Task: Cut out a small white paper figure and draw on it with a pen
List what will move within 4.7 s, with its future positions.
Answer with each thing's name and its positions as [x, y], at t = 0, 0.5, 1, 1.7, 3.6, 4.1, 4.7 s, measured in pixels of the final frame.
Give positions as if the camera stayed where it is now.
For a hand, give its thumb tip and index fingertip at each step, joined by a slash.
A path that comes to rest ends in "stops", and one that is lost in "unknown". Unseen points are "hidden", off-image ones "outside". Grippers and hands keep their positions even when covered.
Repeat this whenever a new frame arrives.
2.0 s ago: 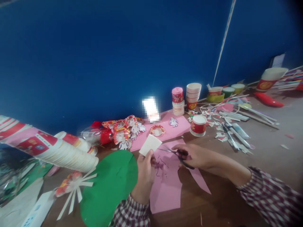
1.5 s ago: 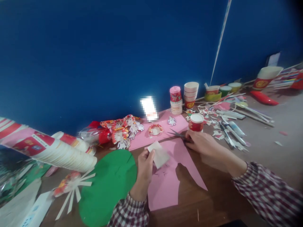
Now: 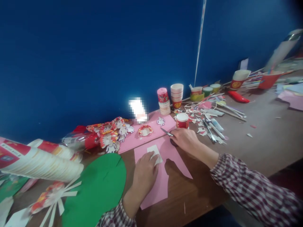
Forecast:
upside-down red paper cup: [182, 122] [187, 120] [185, 120] [184, 121] hidden [212, 113] [192, 116]
right hand: [172, 134]/[174, 134] [183, 120]/[187, 109] [181, 120]/[186, 109] [167, 143]/[164, 138] unknown

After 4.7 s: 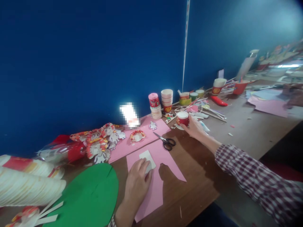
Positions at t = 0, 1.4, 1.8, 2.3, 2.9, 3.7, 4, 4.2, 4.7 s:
left hand: [150, 169]/[150, 162] [150, 169]/[150, 162] [150, 170]/[150, 162] [150, 170]/[150, 163] [138, 164]/[137, 153] [143, 168]/[143, 159] [144, 169]/[146, 161] stops
right hand: [181, 124]/[185, 116] [195, 112]/[195, 112] [194, 112]/[193, 109] [173, 129]/[168, 128] [164, 146]/[161, 146] [152, 168]/[146, 167] [153, 168]/[147, 167] [153, 169]/[148, 166] [171, 123]/[169, 116]

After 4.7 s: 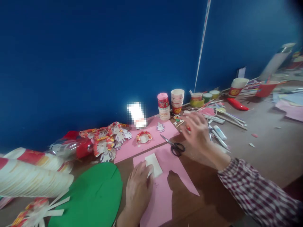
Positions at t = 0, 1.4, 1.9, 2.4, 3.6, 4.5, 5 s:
left hand: [148, 175]/[152, 166] [148, 175]/[150, 165] [152, 176]/[156, 171] [152, 177]/[157, 171] [153, 177]/[157, 166] stops
right hand: [181, 128]/[179, 120] [187, 122]/[193, 110] [159, 168]/[157, 168] [159, 156]/[158, 159] [157, 151]/[157, 152] [168, 126]/[169, 126] [163, 125]/[167, 124]

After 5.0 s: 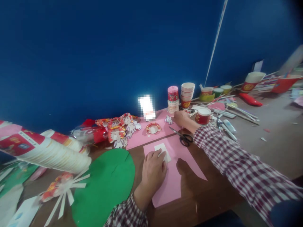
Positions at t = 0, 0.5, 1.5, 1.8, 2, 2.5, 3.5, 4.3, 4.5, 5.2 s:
white paper square: [163, 151] [163, 151] [163, 155] [163, 156] [162, 156] [160, 152] [161, 152] [169, 148] stops
small outlined white paper figure: [169, 120] [169, 118] [161, 150] [160, 152] [160, 152] [161, 155] [161, 156] [169, 150] stops
left hand: [162, 163]/[167, 153] [163, 162]/[167, 153] [161, 160]/[161, 165] [161, 164]/[156, 163] [159, 165]/[155, 160] [161, 163]/[159, 157] [159, 153]/[156, 156] [168, 149]/[163, 152] [168, 149]/[165, 154] [168, 149]/[167, 157]
right hand: [172, 117]/[176, 117] [170, 117]/[173, 119] [166, 148]/[167, 148] [166, 149]/[166, 149] [166, 149]/[166, 149] [166, 152]/[166, 152] [166, 153]/[166, 154] [165, 142]/[167, 145] stops

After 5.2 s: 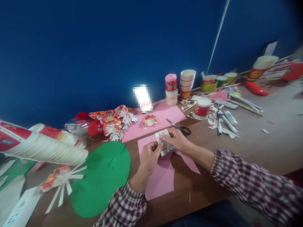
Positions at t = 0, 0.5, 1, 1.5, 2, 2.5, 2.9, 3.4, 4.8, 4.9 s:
left hand: [163, 142]/[162, 150] [163, 143]/[161, 150] [162, 143]/[161, 151] [162, 143]/[160, 151] [162, 143]/[160, 151] [156, 139]/[161, 147] [161, 143]/[159, 150] stops

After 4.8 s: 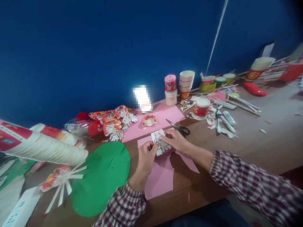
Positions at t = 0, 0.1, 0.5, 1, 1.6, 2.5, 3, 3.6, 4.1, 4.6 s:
white paper square: [161, 142] [161, 142] [163, 141] [164, 137] [160, 148] [161, 148] [157, 146] [158, 146] [158, 147] [160, 148]
small outlined white paper figure: [162, 144] [162, 144] [163, 143] [164, 139] [160, 151] [161, 149] [158, 148] [160, 149] [160, 149] [161, 150]
left hand: [159, 142]/[157, 150] [159, 142]/[157, 150] [160, 142]/[159, 143] [159, 170]/[161, 165] [159, 169]/[158, 167] [157, 146]/[156, 149] [153, 144]/[153, 145] [156, 145]/[156, 146] [156, 146]/[156, 142] [157, 147]/[158, 145]
right hand: [160, 137]/[163, 140] [160, 137]/[162, 140] [161, 136]/[164, 138] [162, 133]/[165, 135] [161, 144]/[166, 145] [158, 145]/[160, 144] [163, 139]/[163, 138] [161, 140]/[162, 141] [161, 141]/[160, 140] [162, 141]/[162, 143]

